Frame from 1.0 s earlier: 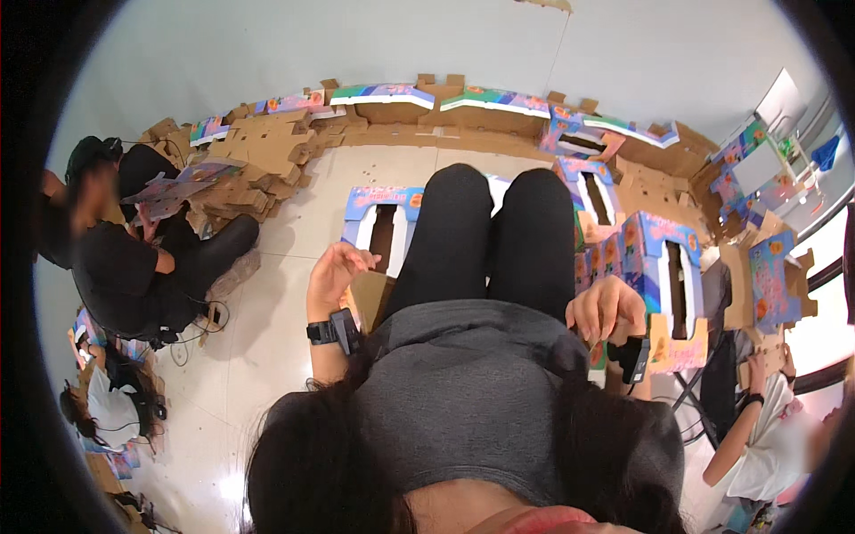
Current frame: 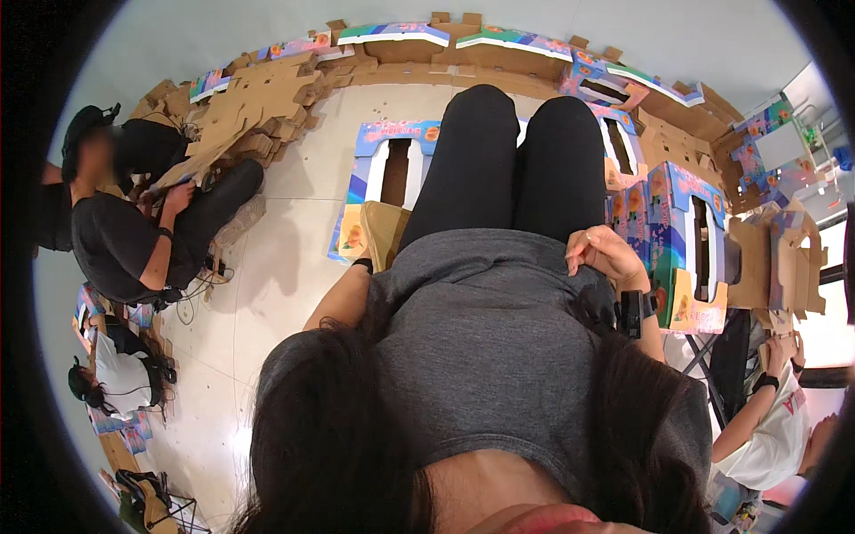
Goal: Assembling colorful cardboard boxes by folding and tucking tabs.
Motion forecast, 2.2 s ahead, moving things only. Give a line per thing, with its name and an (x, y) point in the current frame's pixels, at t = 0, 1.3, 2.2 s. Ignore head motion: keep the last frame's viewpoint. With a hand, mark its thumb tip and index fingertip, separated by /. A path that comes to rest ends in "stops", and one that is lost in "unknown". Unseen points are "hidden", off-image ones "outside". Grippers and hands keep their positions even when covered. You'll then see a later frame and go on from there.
colorful cardboard box: (385, 184) (354, 178) (289, 256)
left hand: (388, 238)/(383, 220) (364, 236)/(354, 220) (244, 237)/(275, 246)
right hand: (594, 234)/(574, 257) (597, 244)/(568, 241) (597, 234)/(576, 232)

